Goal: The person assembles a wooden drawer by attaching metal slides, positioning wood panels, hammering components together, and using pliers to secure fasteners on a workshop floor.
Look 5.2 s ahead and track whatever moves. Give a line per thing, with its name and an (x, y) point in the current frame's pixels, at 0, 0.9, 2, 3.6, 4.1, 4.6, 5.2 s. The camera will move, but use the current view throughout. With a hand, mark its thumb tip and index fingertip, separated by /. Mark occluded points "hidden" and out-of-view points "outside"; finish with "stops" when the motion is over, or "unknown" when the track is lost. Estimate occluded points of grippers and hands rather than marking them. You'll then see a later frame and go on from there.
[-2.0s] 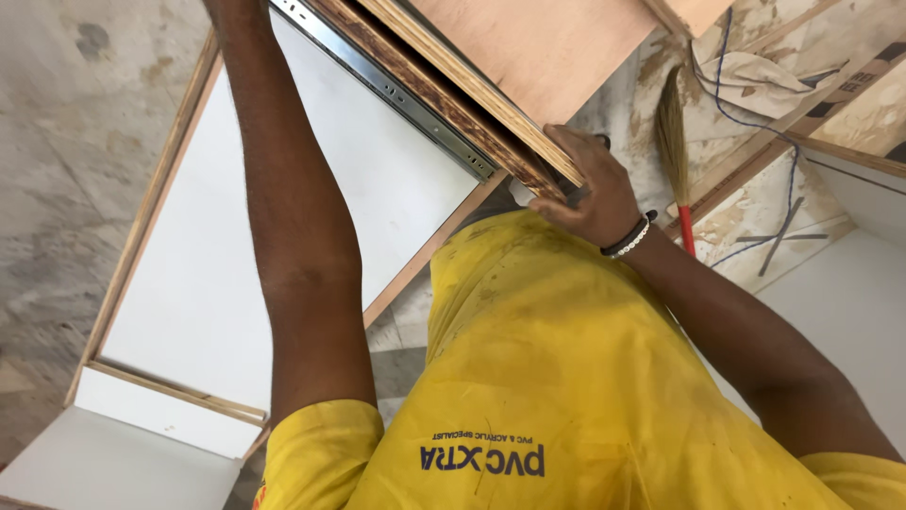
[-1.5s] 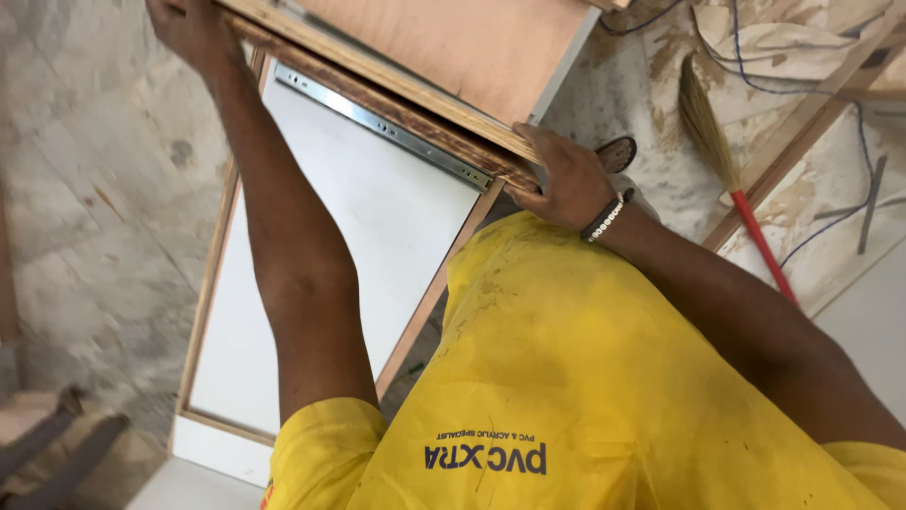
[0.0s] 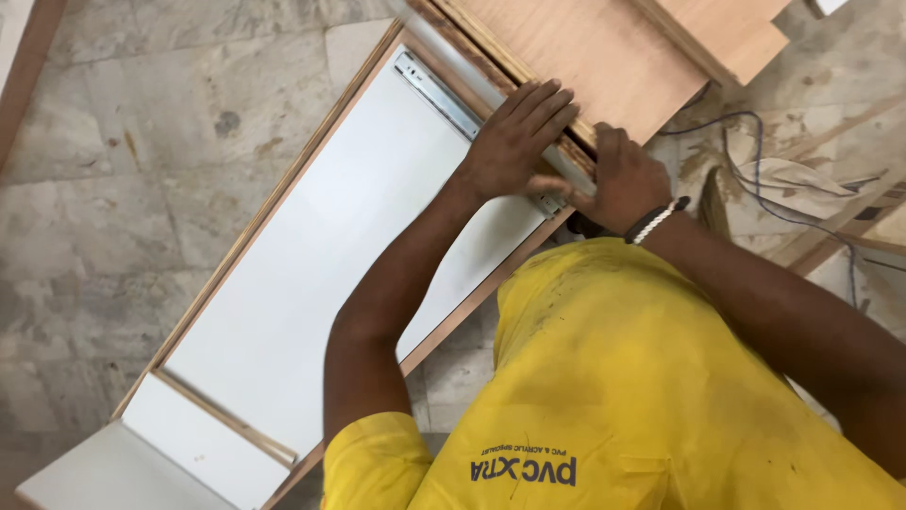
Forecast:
left hand: (573, 185)/(567, 106) (568, 183)/(565, 116) (557, 156)/(551, 112) (569, 167)/(543, 109) (567, 174)/(547, 111) (571, 172)/(550, 108) (583, 155)/(559, 107)
right hand: (565, 192)/(603, 127) (577, 178)/(598, 139) (560, 159)/(602, 130) (668, 230)/(680, 183) unknown

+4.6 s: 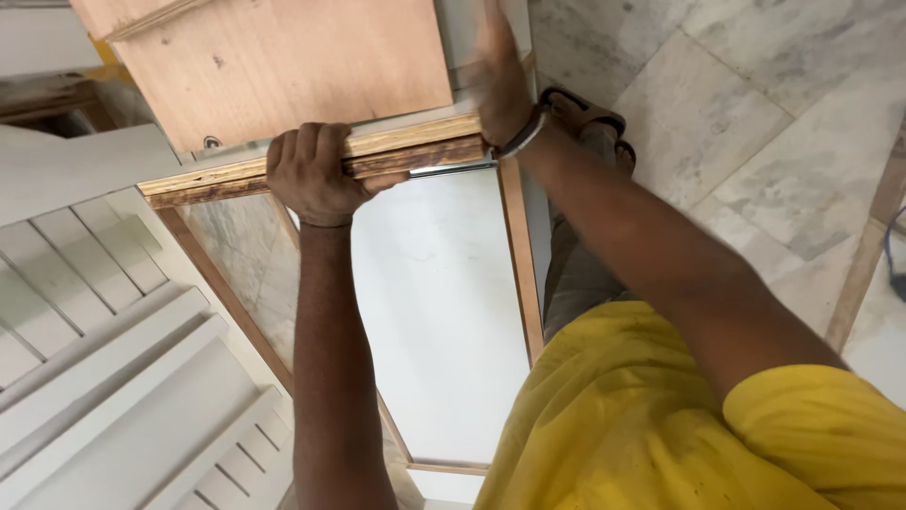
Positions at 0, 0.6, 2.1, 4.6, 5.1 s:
left hand: (409, 171)/(342, 142) (385, 163)/(334, 144) (410, 78)/(341, 139) unknown

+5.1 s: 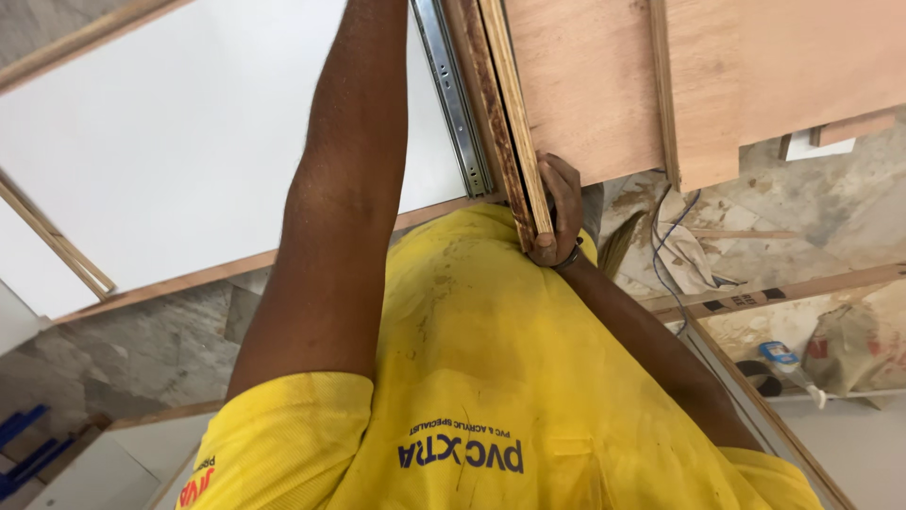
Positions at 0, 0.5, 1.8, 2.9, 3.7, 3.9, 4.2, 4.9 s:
grass broom with red handle: (619, 244) (619, 244) (619, 244) (619, 244) (574, 346) (577, 372) (559, 294) (639, 249)
right hand: (547, 236)/(544, 165) (561, 257)/(558, 192) (553, 459)/(551, 446) (558, 432)/(551, 431) (569, 342)/(573, 344) (573, 342)/(577, 344) (559, 312)/(562, 309) (644, 254)/(628, 258)

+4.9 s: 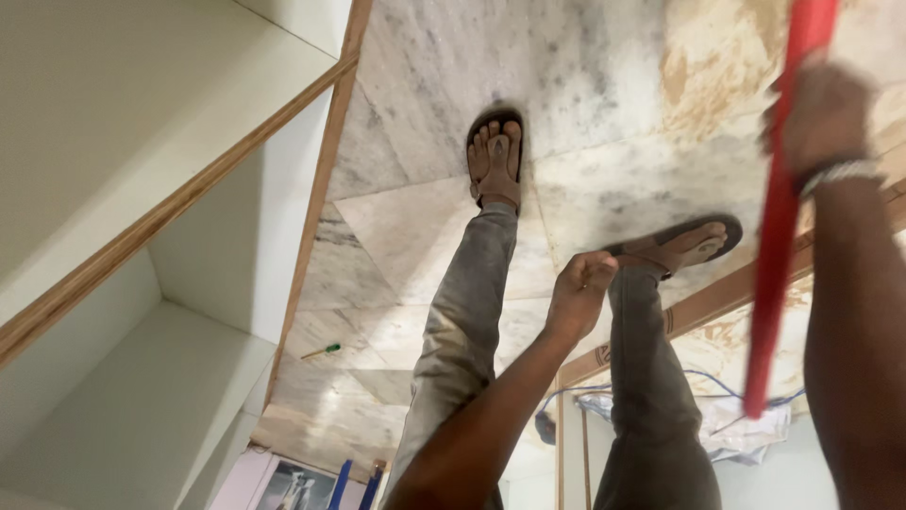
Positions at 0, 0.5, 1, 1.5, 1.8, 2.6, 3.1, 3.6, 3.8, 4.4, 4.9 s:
grass broom with red handle: (807, 42) (699, 72) (318, 127) (384, 59) (371, 37) (593, 183) (882, 162) (645, 244) (712, 172) outside (736, 296)
left hand: (613, 263)/(609, 259) (603, 267)/(602, 259) (605, 267)/(610, 243) (578, 256)/(578, 256) (583, 250)/(585, 240) (572, 232)/(585, 234) (573, 243)/(580, 243) (583, 235)/(589, 236) (583, 251)/(588, 251) (591, 249)/(594, 251) (486, 214)/(481, 210)
right hand: (834, 48)/(785, 87) (688, 87)/(685, 93) (488, 261)/(476, 184) (432, 159)/(438, 78) (468, 177)/(471, 162) (704, 363)/(715, 335) (746, 211)/(735, 210) (700, 424)/(688, 430) (702, 358)/(704, 360) (804, 280)/(789, 295) (669, 403)/(654, 435)

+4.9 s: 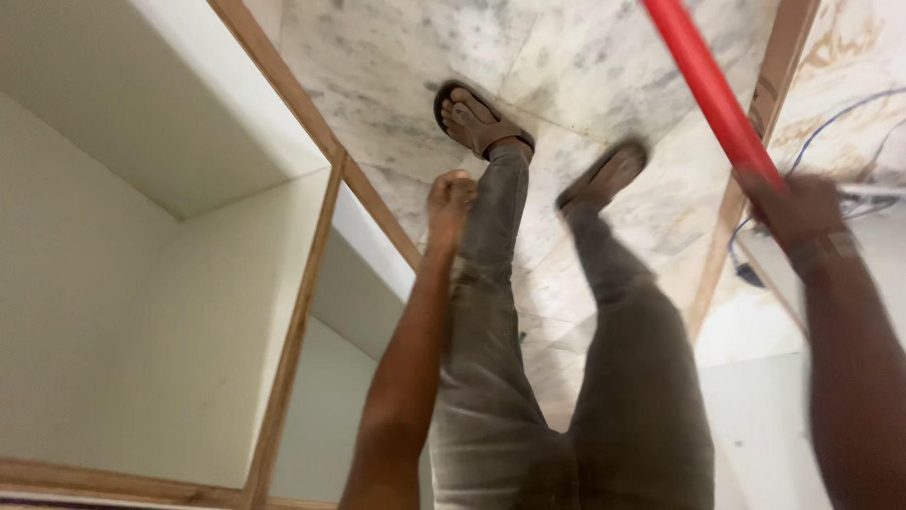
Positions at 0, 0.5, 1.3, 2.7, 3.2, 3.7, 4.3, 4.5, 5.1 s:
grass broom with red handle: (687, 50) (493, 111) (698, 467) (797, 429) outside outside outside hidden outside
left hand: (461, 175)/(464, 173) (429, 222)/(436, 222) (523, 415)/(502, 385) (748, 462)/(721, 416) (726, 448)/(696, 410) (599, 349)/(555, 289) (445, 366)/(397, 339) (507, 391)/(465, 369) (736, 341)/(665, 311)
right hand: (743, 177)/(759, 215) (620, 358)/(624, 351) (650, 435)/(640, 437) (701, 458)/(694, 452) (799, 490)/(810, 451) (864, 349)/(853, 339) outside outside outside

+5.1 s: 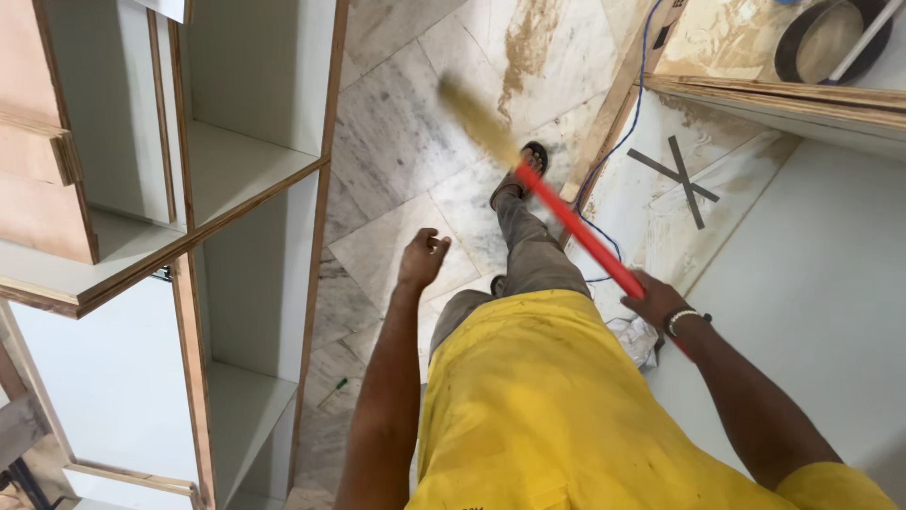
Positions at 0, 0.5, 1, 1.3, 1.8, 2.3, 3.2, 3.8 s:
grass broom with red handle: (528, 173) (681, 38) (498, 115) (539, 170) outside (406, 117) outside outside
left hand: (448, 240)/(435, 233) (434, 243)/(416, 238) (468, 255)/(451, 244) (412, 299)/(396, 283) (388, 284)/(387, 273) (299, 90)/(287, 77) outside outside
right hand: (623, 294)/(630, 264) (660, 121)/(673, 107) (589, 255)/(588, 244) (589, 245)/(588, 247) (582, 72)/(597, 33) (492, 170)/(500, 177) (439, 86)/(441, 50) outside

